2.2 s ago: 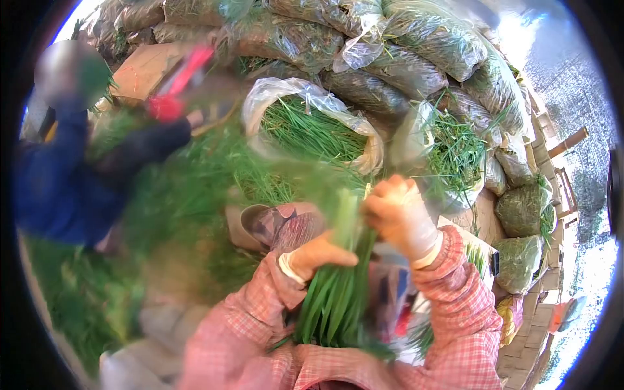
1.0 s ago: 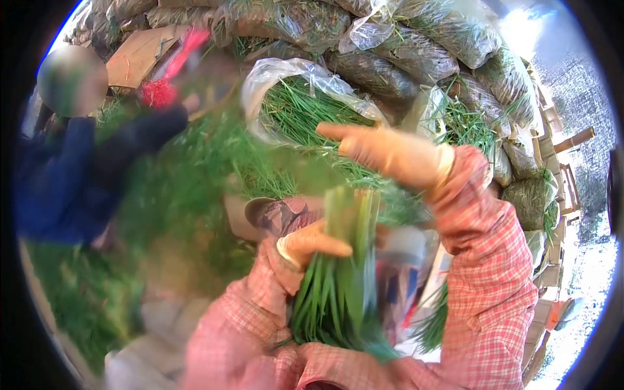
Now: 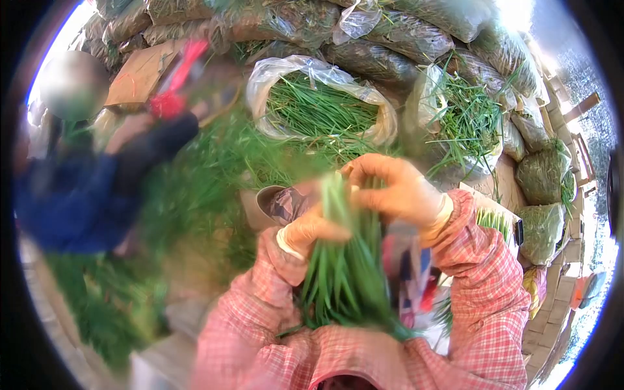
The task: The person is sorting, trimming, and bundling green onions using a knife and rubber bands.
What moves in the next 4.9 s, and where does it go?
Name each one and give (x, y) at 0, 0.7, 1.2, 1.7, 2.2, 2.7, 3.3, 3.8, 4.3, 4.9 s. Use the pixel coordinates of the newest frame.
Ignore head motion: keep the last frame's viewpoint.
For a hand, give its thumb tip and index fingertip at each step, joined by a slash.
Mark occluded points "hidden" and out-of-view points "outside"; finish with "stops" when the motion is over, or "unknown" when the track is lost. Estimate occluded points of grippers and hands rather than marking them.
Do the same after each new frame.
handful of green onions: (343, 258) (293, 134) (376, 201) (348, 219) (298, 238) (239, 257) (207, 260) (228, 265) (189, 251) (443, 199)
left hand: (348, 233)/(369, 200) (169, 93)/(180, 91) (231, 153)/(243, 146) (213, 182)/(218, 175) (184, 241)/(155, 212) (169, 266)/(143, 238) (162, 255)/(148, 227) (170, 251)/(163, 223) (148, 269)/(133, 265) (377, 347)/(401, 336)
right hand: (354, 201)/(354, 188) (476, 167)/(464, 152) (398, 284)/(389, 278) (405, 221)/(412, 206) (435, 365)/(422, 362) (305, 280)/(289, 271) (277, 269)/(265, 265) (432, 146)/(427, 137) (315, 351)/(292, 315) (422, 279)/(390, 246)

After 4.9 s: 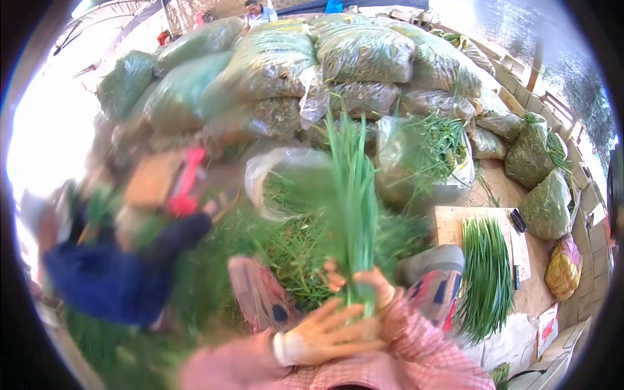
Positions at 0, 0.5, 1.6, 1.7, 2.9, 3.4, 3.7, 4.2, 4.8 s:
handful of green onions: (356, 219) (346, 224) (404, 241) (401, 244) (419, 273) (432, 272) (413, 267) (430, 269) (413, 266)
left hand: (350, 345)/(361, 327) (353, 319)/(354, 303) (345, 294)/(341, 277) (349, 296)/(347, 279) (340, 307)/(345, 287) (343, 309)/(348, 286) (341, 309)/(346, 284) (344, 309)/(346, 286) (341, 305)/(340, 285)
right hand: (357, 277)/(331, 261) (340, 302)/(325, 275) (379, 332)/(370, 314) (428, 310)/(427, 297) (505, 245)/(515, 224) (491, 238)/(497, 230) (521, 221)/(526, 218) (493, 243)/(494, 225) (540, 225)/(540, 219)

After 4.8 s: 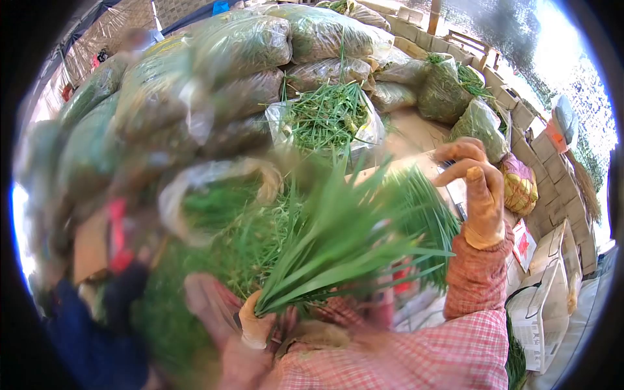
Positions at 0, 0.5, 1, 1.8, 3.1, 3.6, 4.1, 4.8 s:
handful of green onions: (331, 249) (325, 247) (331, 255) (279, 255) (271, 266) (233, 267) (177, 243) (461, 268)
left hand: (275, 310)/(265, 292) (275, 309)/(266, 292) (274, 306)/(263, 292) (282, 311)/(274, 296) (259, 322)/(253, 305) (261, 319)/(253, 298) (224, 304)/(227, 288) (432, 286)/(435, 287)
right hand: (444, 177)/(443, 169) (390, 264)/(370, 257) (428, 363)/(426, 346) (363, 229)/(356, 216) (278, 238)/(269, 228) (272, 199)/(275, 193) (359, 200)/(348, 183) (441, 273)/(426, 254)

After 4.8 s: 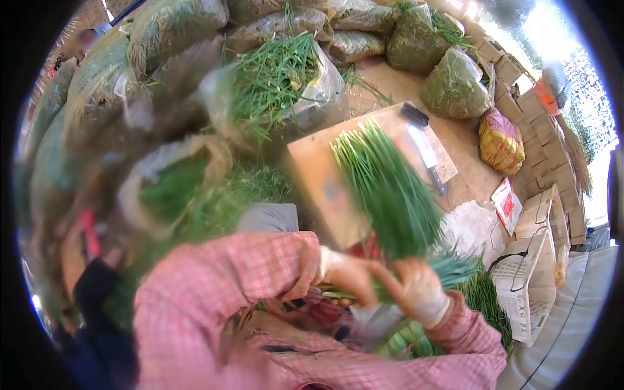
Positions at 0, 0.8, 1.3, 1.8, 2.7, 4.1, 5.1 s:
large bunch of green onions: (390, 190) (380, 164) (388, 160) (379, 159) (375, 157) (376, 160) (377, 162)
left hand: (375, 304)/(383, 299) (326, 195)/(324, 194) (356, 131)/(358, 131) (345, 141)/(351, 139) (348, 149)/(350, 140) (344, 146)/(347, 139) (340, 139)/(340, 133)
right hand: (395, 277)/(372, 258) (373, 174)/(388, 141) (365, 174)/(382, 138) (372, 167)/(376, 147) (382, 152)/(382, 150) (378, 161)/(379, 152) (366, 178)/(369, 148)

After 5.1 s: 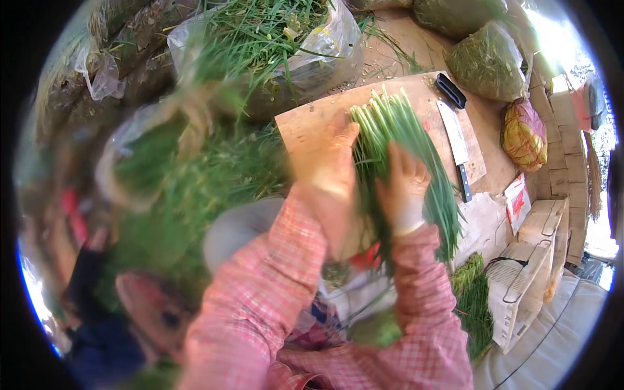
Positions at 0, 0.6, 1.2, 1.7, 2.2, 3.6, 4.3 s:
large bunch of green onions: (402, 166) (406, 175) (416, 179) (410, 166) (410, 166) (407, 172) (401, 174)
red rubber band: (426, 126) (426, 126) (426, 126) (424, 125) (427, 124) (409, 144) (403, 148)
left hand: (352, 122)/(352, 112) (328, 187)/(326, 186) (383, 166)/(384, 167) (381, 167)/(380, 161) (375, 163)/(375, 159) (391, 166)/(388, 166) (390, 144)/(386, 146)
right hand: (382, 182)/(395, 143) (384, 182)/(399, 144) (437, 159)/(442, 141) (422, 127)/(425, 133) (426, 126)/(430, 128) (405, 139)/(407, 142) (406, 148)/(408, 149)

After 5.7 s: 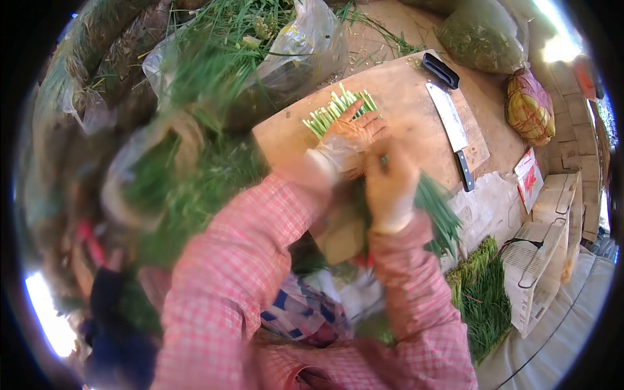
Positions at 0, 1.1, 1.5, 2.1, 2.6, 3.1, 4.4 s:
large bunch of green onions: (382, 161) (392, 162) (495, 153) (493, 177) (460, 177) (457, 185) (389, 166)
left hand: (377, 155)/(386, 129) (328, 248)/(347, 154) (346, 241)/(352, 181) (373, 246)/(382, 157) (363, 247)/(373, 198) (386, 211)/(410, 162) (336, 200)/(341, 195)
right hand: (374, 154)/(377, 153) (354, 212)/(372, 183) (379, 193)/(418, 142) (375, 200)/(408, 151) (369, 215)/(397, 171) (374, 204)/(378, 173) (358, 157)/(360, 158)

